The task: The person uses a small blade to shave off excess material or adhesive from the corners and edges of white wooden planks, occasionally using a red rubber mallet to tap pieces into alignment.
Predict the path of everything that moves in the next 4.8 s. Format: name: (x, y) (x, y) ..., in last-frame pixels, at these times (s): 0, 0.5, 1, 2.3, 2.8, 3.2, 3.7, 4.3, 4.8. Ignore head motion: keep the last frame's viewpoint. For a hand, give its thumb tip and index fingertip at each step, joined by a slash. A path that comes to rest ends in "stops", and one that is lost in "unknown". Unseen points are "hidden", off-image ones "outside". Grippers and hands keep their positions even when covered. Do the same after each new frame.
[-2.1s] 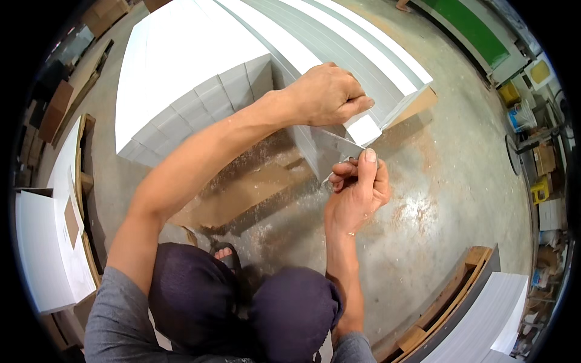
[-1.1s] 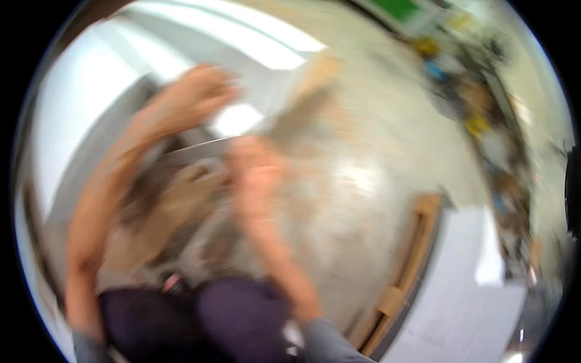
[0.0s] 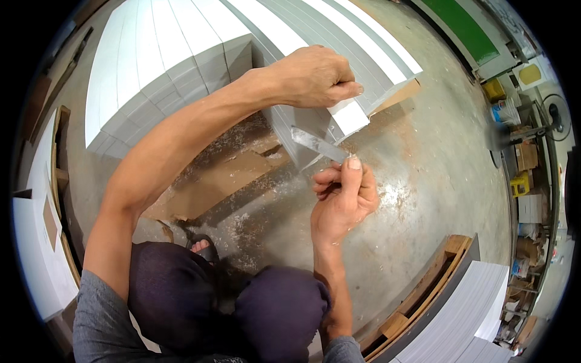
small metal blade: (320, 146) (320, 140) (316, 145) (304, 158) (291, 168) (305, 165) (296, 176) (323, 175) (366, 155)
narrow stack of white planks: (301, 113) (306, 115) (304, 116) (311, 119) (314, 119) (324, 130) (325, 135) (326, 107) (325, 103)
left hand: (357, 89)/(320, 90) (368, 93)/(329, 93) (367, 91)/(328, 92) (368, 91)/(333, 92) (366, 88)/(331, 90) (365, 91)/(333, 101) (361, 96)/(346, 103) (349, 84)/(337, 95) (353, 87)/(339, 98)
right hand: (358, 159)/(335, 166) (356, 150)/(336, 159) (356, 152)/(340, 163) (334, 165)/(318, 173) (311, 172)/(301, 176) (325, 166)/(313, 170) (315, 173)/(306, 182) (340, 164)/(334, 165) (387, 125)/(367, 136)

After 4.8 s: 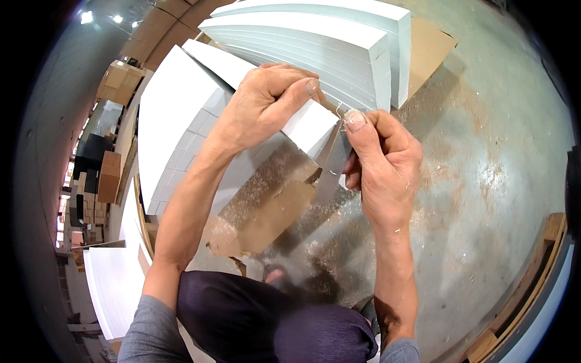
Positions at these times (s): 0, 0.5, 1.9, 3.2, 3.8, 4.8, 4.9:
small metal blade: (332, 165) (328, 163) (346, 168) (337, 219) stops
narrow stack of white planks: (295, 118) (299, 119) (304, 121) (302, 123) (310, 123) (299, 119) (297, 116)
left hand: (310, 85)/(314, 103) (311, 83)/(317, 98) (313, 85)/(317, 101) (311, 85)/(318, 84) (309, 84)/(322, 78) (296, 77)/(309, 77) (293, 77)/(305, 76)
right hand: (353, 110)/(346, 135) (361, 107)/(353, 141) (368, 127)/(359, 147) (362, 189)/(393, 147) (333, 172)/(354, 149) (361, 178)/(354, 166) (362, 176)/(358, 165)

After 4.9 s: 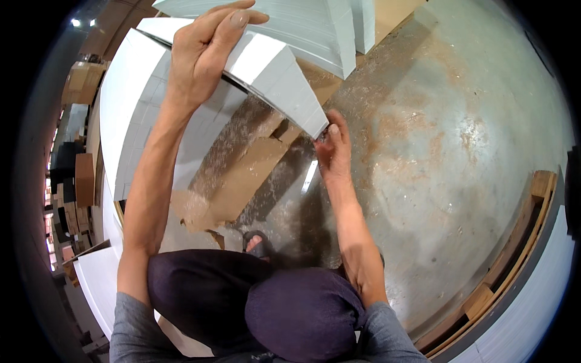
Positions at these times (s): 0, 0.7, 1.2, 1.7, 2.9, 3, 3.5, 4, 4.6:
narrow stack of white planks: (254, 65) (261, 75) (258, 75) (259, 84) (255, 66) (253, 66) (252, 64) (254, 65) (258, 68)
left hand: (242, 19)/(257, 20) (255, 23)/(269, 24) (260, 23)/(269, 31) (265, 21)/(257, 41) (259, 19)/(266, 33) (261, 21)/(268, 32) (250, 18)/(264, 36) stops
right hand: (333, 126)/(328, 115) (300, 95)/(304, 60) (300, 48)/(294, 47) (327, 135)/(284, 149) (298, 102)/(248, 103) (298, 99)/(250, 100) (301, 109)/(256, 112) (311, 127)/(287, 127) (319, 137)/(301, 136)

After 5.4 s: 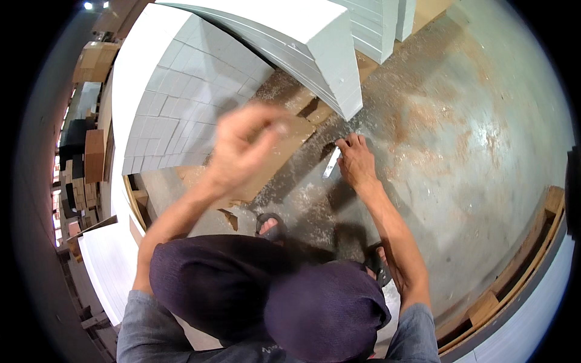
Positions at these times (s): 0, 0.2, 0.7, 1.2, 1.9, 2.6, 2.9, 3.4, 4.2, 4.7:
small metal blade: (332, 162) (328, 154) (325, 147) (324, 98) (331, 109) (331, 99) (326, 98) (326, 95) (328, 108) (329, 110)
left hand: (281, 129)/(290, 122) (309, 163)/(312, 154) (318, 152)/(316, 159) (314, 95)/(319, 125) (317, 102)/(324, 123) (320, 94)/(328, 115) (312, 96)/(322, 118) (312, 94)/(321, 116) (317, 103)/(321, 125) (315, 105)/(317, 129)
right hand: (347, 157)/(341, 147) (349, 154)/(346, 148) (335, 144)/(334, 143) (345, 79)/(333, 100) (344, 91)/(336, 105) (348, 80)/(338, 98) (345, 79)/(336, 100) (344, 81)/(335, 96) (345, 94)/(336, 112) (346, 95)/(335, 115)

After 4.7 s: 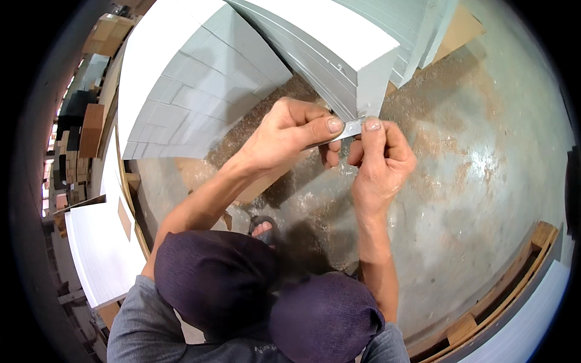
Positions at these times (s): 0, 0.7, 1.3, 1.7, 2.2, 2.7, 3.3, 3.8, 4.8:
small metal blade: (350, 130) (344, 156) (395, 165) (417, 152) (333, 147) (334, 134) (326, 130) (323, 133) (327, 140)
narrow stack of white planks: (331, 50) (331, 50) (325, 45) (320, 53) (331, 53) (329, 54) (325, 53) stops
left hand: (341, 124)/(336, 147) (335, 152)/(331, 169) outside (374, 23)/(347, 33) (373, 25)/(336, 43) (368, 23)/(332, 42) (365, 22)/(332, 42) (363, 22)/(330, 40) (366, 19)/(332, 42)
right hand: (371, 119)/(356, 136) (357, 143)/(349, 155) (413, 127)/(410, 154) (447, 132)/(448, 129) (359, 132)/(367, 133) (359, 122)/(364, 127) (351, 123)/(356, 128) (348, 125)/(354, 128) (356, 135)/(356, 137)

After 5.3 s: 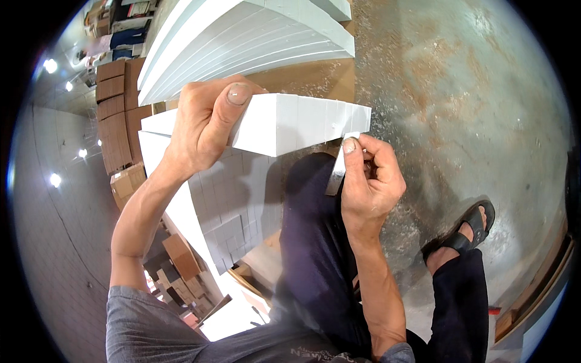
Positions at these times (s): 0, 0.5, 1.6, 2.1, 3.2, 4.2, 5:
small metal blade: (337, 169) (331, 168) (328, 176) (313, 183) hidden hidden hidden
narrow stack of white planks: (256, 123) (257, 122) (260, 124) (260, 122) (262, 125) (271, 123) (214, 104)
left hand: (241, 90)/(261, 103) (242, 88)/(261, 102) (242, 90)/(260, 106) (242, 87)/(260, 103) (243, 87)/(258, 105) (253, 87)/(262, 105) (175, 136)/(173, 126)
right hand: (349, 146)/(354, 140) (341, 147)/(346, 144) (337, 152)/(342, 148) (332, 154)/(338, 150) (293, 187)/(302, 180) (395, 154)/(403, 151) (403, 139)/(401, 114)

